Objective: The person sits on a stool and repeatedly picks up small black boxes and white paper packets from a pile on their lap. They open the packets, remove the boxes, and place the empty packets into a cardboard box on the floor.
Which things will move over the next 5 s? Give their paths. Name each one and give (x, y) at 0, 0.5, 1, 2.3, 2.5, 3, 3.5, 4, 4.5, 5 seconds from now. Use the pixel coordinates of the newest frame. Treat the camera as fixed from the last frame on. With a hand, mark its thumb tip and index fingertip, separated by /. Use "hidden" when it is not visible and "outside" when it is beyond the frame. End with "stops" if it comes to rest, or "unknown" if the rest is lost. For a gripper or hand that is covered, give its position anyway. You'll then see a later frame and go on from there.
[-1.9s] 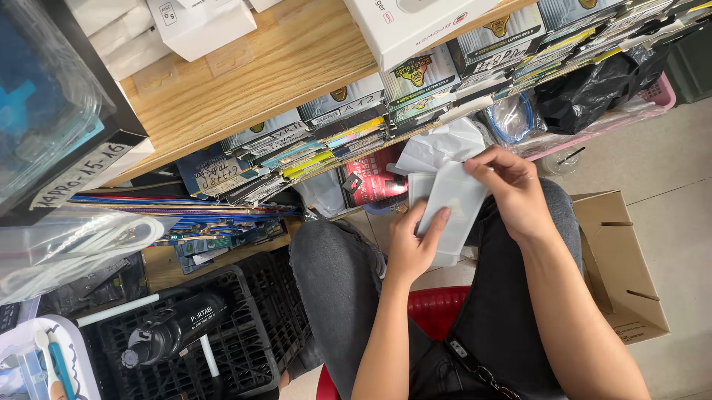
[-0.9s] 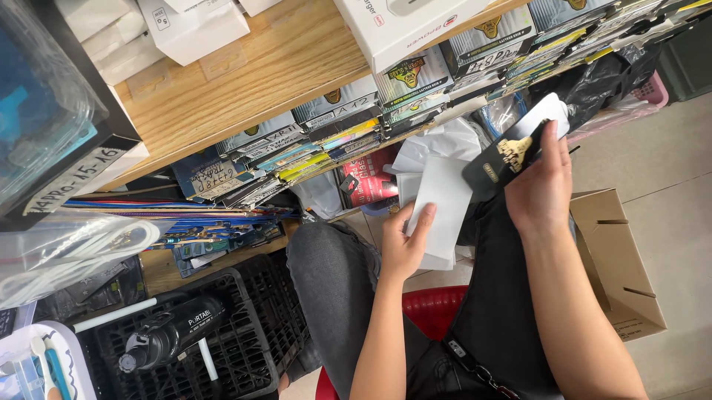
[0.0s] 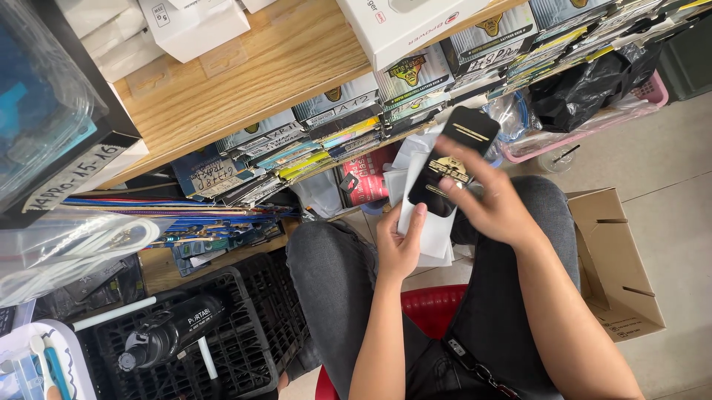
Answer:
black screen protector with gold logo: (453, 162) (452, 163) (444, 160) (450, 162) (453, 162) (454, 164) (439, 161) (443, 161) (428, 155) (449, 162)
white paper sleeve: (427, 211) (427, 211) (420, 209) (421, 211) (424, 211) (422, 212) (415, 212) (418, 213) (407, 210) (420, 212)
left hand: (424, 206)/(427, 220) (424, 205)/(428, 220) (413, 203)/(421, 215) (414, 200)/(421, 211) (419, 205)/(426, 214) (415, 206)/(423, 214) (407, 206)/(415, 212) (412, 201)/(419, 213) (400, 202)/(410, 208) (416, 206)/(424, 211)
right hand: (437, 184)/(436, 147) (473, 165)/(478, 113) (446, 194)/(430, 157) (430, 227)/(406, 204) (443, 202)/(425, 171) (433, 227)/(407, 204) (435, 218)/(412, 181) (466, 175)/(481, 118) (435, 222)/(414, 217) (451, 194)/(452, 136)

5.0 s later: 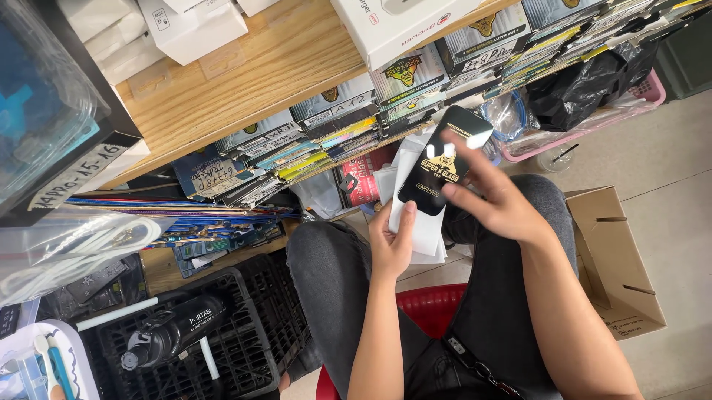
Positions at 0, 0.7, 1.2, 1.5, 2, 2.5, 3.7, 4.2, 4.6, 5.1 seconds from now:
black screen protector with gold logo: (445, 161) (450, 163) (451, 164) (447, 162) (444, 161) (442, 162) (448, 163) (447, 162) (445, 178) (481, 139)
white paper sleeve: (417, 211) (421, 213) (422, 213) (418, 212) (416, 211) (417, 212) (416, 211) (417, 213) (433, 230) (436, 237)
stack of white paper sleeves: (408, 216) (410, 217) (411, 217) (408, 216) (407, 215) (407, 215) (406, 215) (407, 216) (400, 191) (412, 189)
left hand: (413, 204)/(421, 209) (416, 205)/(422, 219) (420, 204)/(426, 214) (410, 200)/(417, 214) (410, 203)/(417, 215) (411, 200)/(419, 208) (410, 197)/(415, 219) (411, 202)/(417, 216) (405, 208)/(416, 202) (428, 211)/(429, 217)
right hand: (447, 192)/(447, 136) (450, 188)/(450, 130) (460, 176)/(470, 115) (431, 229)/(405, 190) (442, 202)/(427, 154) (459, 175)/(479, 107) (431, 234)/(403, 199) (450, 178)/(448, 154) (448, 172)/(445, 167) (486, 149)/(484, 139)

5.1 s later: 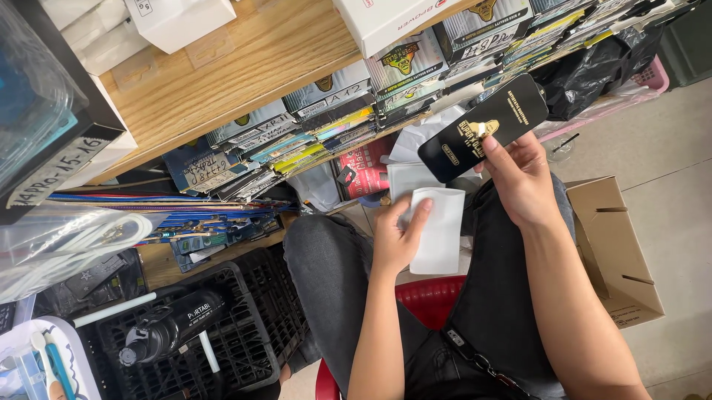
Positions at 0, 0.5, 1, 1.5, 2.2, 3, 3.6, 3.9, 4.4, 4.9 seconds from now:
black screen protector with gold logo: (482, 130) (464, 143) (453, 159) (434, 178) hidden hidden hidden hidden hidden hidden
white paper sleeve: (436, 230) (436, 229) (427, 237) (425, 234) (494, 209) (645, 272) (569, 270) (612, 294) stops
white paper sleeve: hidden hidden hidden hidden hidden (464, 226) (458, 224) (448, 225) (429, 219) (449, 212)
stack of white paper sleeves: (412, 182) (404, 183) (404, 182) (397, 181) (403, 178) (459, 219) (454, 218) (445, 221) (423, 216) (432, 210)
left hand: (427, 204)/(429, 210) (420, 202)/(423, 211) (420, 203)/(424, 215) (417, 198)/(422, 210) (393, 197)/(414, 202) (445, 213)/(458, 215) (448, 213)/(455, 216) (439, 215)/(448, 213) (423, 208)/(422, 201) (441, 204)/(418, 183)
right hand: (487, 140)/(485, 129) (468, 151)/(465, 146) (457, 165)/(455, 165) (456, 170)/(450, 132) (469, 184)/(463, 169) (607, 288)/(621, 282) (540, 301)/(549, 289) (563, 272)/(560, 266) (500, 147)/(486, 139) (469, 172)/(467, 147)

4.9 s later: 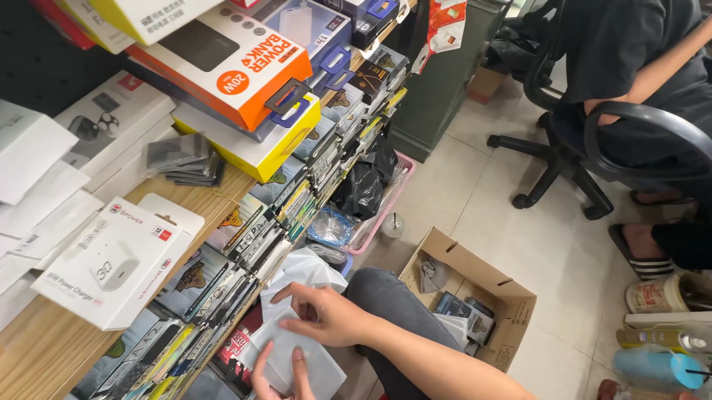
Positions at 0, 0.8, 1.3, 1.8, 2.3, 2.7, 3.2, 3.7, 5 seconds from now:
black screen protector with gold logo: hidden hidden hidden (274, 311) (280, 306) (294, 271) (272, 317) (252, 325) (239, 332)
white paper sleeve: (301, 358) (289, 344) (302, 360) (293, 359) (290, 358) (277, 363) (287, 375) (272, 382) (258, 388)
stack of white paper sleeves: (296, 360) (280, 364) (289, 368) (273, 368) (273, 370) (264, 378) (274, 381) (260, 387) (248, 393)
left hand: (300, 350)/(271, 346) (279, 363)/(287, 367) (295, 357)/(295, 363) (279, 366)/(282, 364) (277, 364)/(286, 373) (261, 369)/(274, 375) (270, 367)/(281, 387) (250, 373)/(269, 378) (237, 385)/(253, 379)
right hand: (282, 325)/(274, 305) (277, 318)/(288, 326) (283, 315)/(291, 318) (282, 293)/(281, 286) (281, 295)/(286, 305) (301, 251)/(293, 258) (273, 309)/(274, 259) (263, 387)/(234, 387) (274, 399)/(237, 385)

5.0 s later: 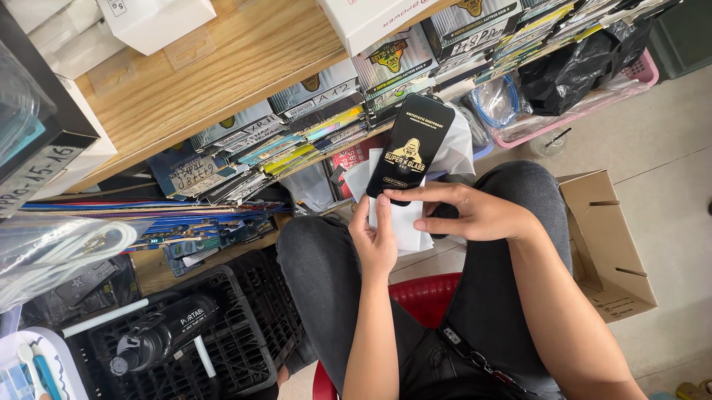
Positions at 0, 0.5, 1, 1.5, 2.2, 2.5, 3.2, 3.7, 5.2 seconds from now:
black screen protector with gold logo: (411, 149) (409, 149) (409, 149) (424, 152) (432, 155) (433, 156) (424, 154) (409, 149) (431, 155)
left hand: (382, 194)/(395, 198) (382, 196)/(392, 200) (379, 200)/(389, 207) (391, 196)/(400, 212) (395, 199)/(403, 215) (398, 199)/(402, 220) (393, 198)/(398, 219) (380, 194)/(391, 205) (393, 195)/(399, 217)
right hand: (415, 228)/(387, 194) (428, 197)/(412, 152) (428, 203)/(408, 162) (417, 225)/(387, 194) (416, 225)/(385, 190) (436, 186)/(433, 127) (443, 169)/(458, 101) (420, 221)/(393, 202) (415, 224)/(385, 193)

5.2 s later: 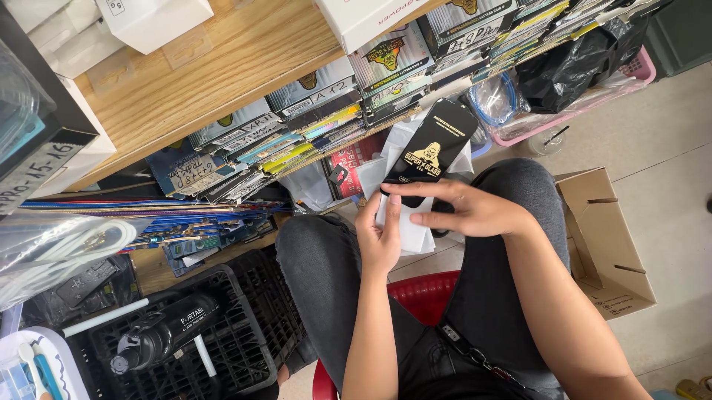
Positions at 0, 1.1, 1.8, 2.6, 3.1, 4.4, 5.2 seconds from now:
black screen protector with gold logo: (429, 152) (412, 147) (441, 147) (451, 131) (426, 165) hidden hidden
white paper sleeve: (406, 211) (397, 207) (420, 208) (417, 225) (418, 227) (622, 194) (524, 266)
stack of white paper sleeves: (394, 207) (387, 205) (387, 183) (386, 179) (384, 180) (413, 204) (413, 214)
left hand: (392, 193)/(398, 215) (382, 195)/(392, 199) (396, 191)/(410, 192) (397, 194)/(406, 206) (395, 193)/(404, 206) (403, 192)/(415, 193) (403, 204)/(409, 194)
right hand: (413, 221)/(383, 191) (421, 220)/(398, 210) (441, 144)/(436, 131) (459, 136)/(457, 133) (438, 165)/(448, 112) (669, 204)/(680, 195) (532, 289)/(543, 276)

